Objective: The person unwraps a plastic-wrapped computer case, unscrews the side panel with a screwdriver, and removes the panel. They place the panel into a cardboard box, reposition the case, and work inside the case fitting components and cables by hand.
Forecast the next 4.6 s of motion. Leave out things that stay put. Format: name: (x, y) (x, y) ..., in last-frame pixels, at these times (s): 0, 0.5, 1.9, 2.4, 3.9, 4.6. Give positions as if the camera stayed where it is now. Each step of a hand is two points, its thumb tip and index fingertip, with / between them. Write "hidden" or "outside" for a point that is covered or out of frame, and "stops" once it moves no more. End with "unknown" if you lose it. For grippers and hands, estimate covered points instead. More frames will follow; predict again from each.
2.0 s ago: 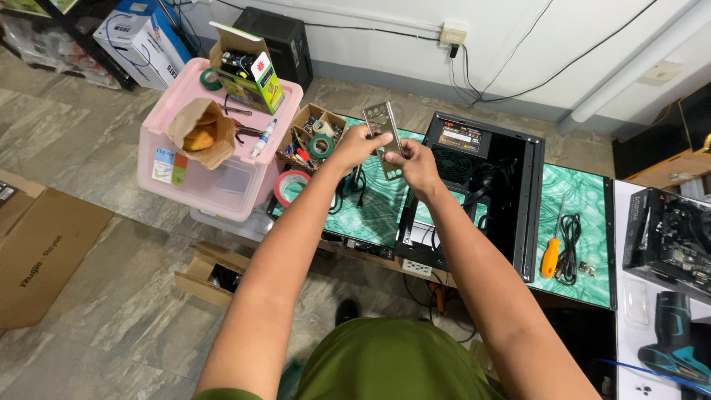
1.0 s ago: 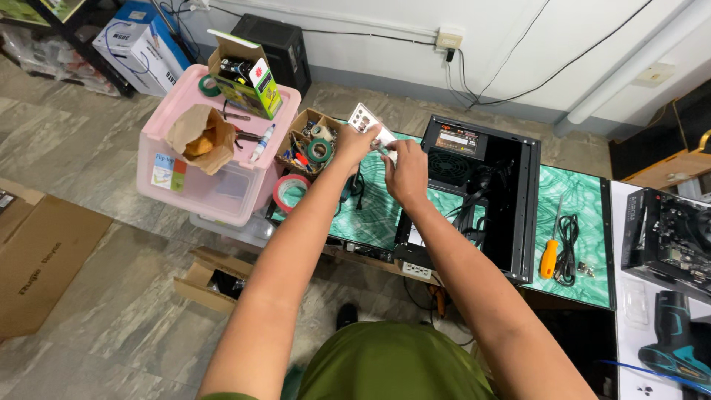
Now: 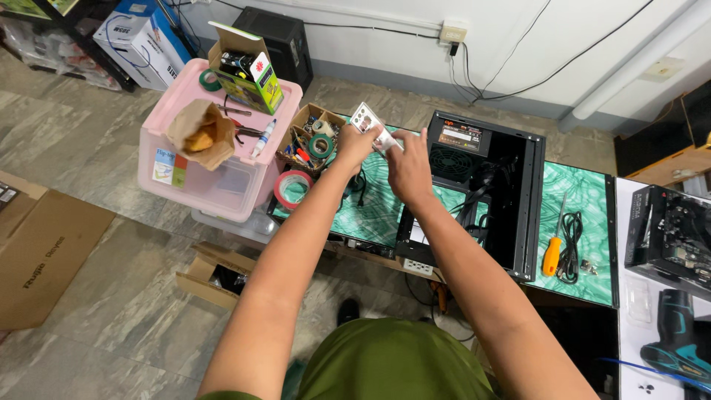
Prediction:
silver metal I/O shield plate: (377, 131) (374, 130) (435, 146) (446, 147) (410, 202) (407, 197)
left hand: (381, 129)/(382, 125) (378, 127)/(378, 125) (416, 161)/(440, 147) (435, 160)/(437, 154) (413, 174)/(410, 161) (432, 149)/(432, 123)
right hand: (390, 154)/(390, 150) (390, 157)/(390, 151) (446, 134)/(433, 139) (459, 145)/(450, 145) (409, 195)/(414, 199) (408, 190)/(408, 195)

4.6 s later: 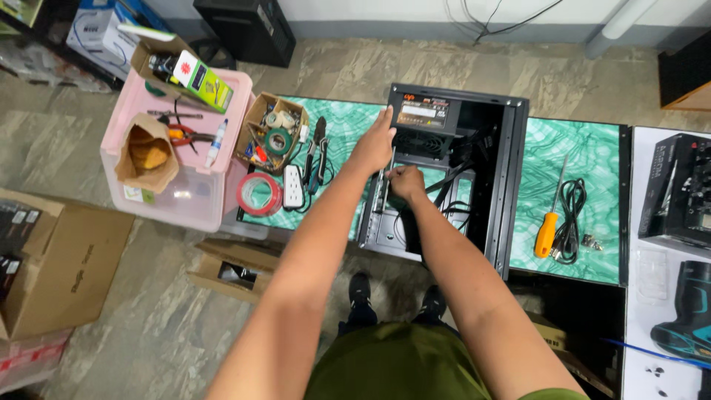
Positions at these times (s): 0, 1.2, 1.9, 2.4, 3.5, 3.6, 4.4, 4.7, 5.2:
silver metal I/O shield plate: (384, 178) (376, 189) (377, 188) (376, 190) (381, 182) (382, 182) (374, 181) (376, 182) (375, 187)
left hand: (397, 125)/(393, 95) (385, 135)/(384, 107) (381, 135)/(383, 111) (381, 135)/(383, 113) (378, 135)/(372, 150) (378, 134)/(369, 152) (378, 135)/(375, 159) (378, 134)/(381, 168) (380, 135)/(371, 164)
right hand: (385, 171)/(386, 175) (382, 176)/(377, 176) (380, 182)/(381, 154) (380, 169)/(381, 167) (383, 170)/(380, 172) (383, 172)/(383, 178) (378, 170)/(378, 168) (383, 178)/(385, 159) (372, 168)/(365, 166)

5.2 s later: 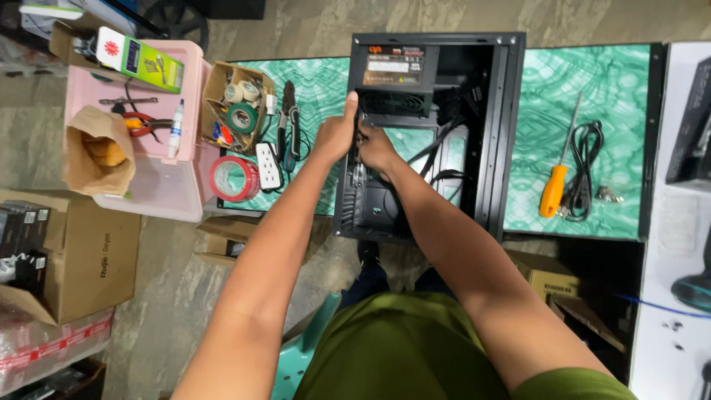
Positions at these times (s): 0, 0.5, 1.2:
right hand: (354, 133)/(346, 130) (353, 164)/(347, 163) (366, 150)/(370, 130)

